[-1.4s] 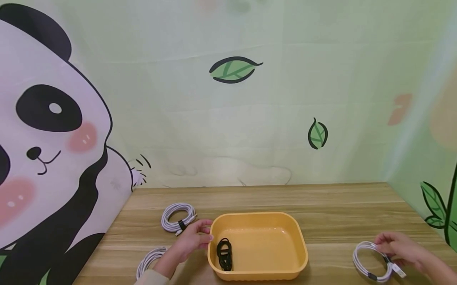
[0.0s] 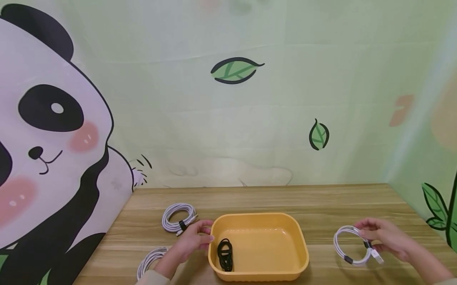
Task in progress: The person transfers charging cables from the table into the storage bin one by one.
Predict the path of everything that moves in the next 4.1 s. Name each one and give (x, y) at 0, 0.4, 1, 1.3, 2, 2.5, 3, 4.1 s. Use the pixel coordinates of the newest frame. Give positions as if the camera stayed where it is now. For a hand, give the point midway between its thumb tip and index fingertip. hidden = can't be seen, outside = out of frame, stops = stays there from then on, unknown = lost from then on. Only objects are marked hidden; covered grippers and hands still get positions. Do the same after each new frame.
coiled white cable with black ties: hidden hidden (335, 239) (328, 237) (311, 235) (300, 233) (287, 233) (267, 235)

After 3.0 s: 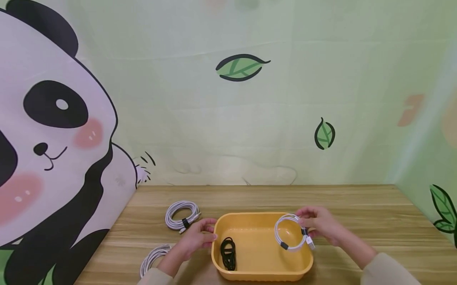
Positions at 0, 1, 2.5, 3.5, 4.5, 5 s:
coiled white cable with black ties: (291, 233) (271, 234) (253, 251) (252, 258) stops
right hand: (289, 213) (269, 214) (255, 231) (252, 239) stops

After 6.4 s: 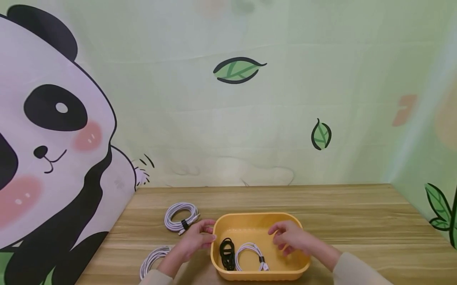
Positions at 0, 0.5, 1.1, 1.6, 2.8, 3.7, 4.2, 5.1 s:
right hand: (265, 230) (271, 228) (283, 224) (294, 222) (321, 223) (340, 233) (349, 238) (368, 249)

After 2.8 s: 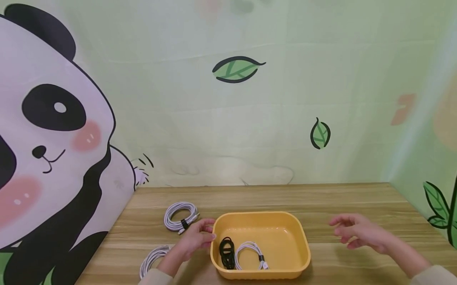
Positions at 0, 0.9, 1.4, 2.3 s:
right hand: (320, 221) (339, 231) (348, 236) (367, 247)

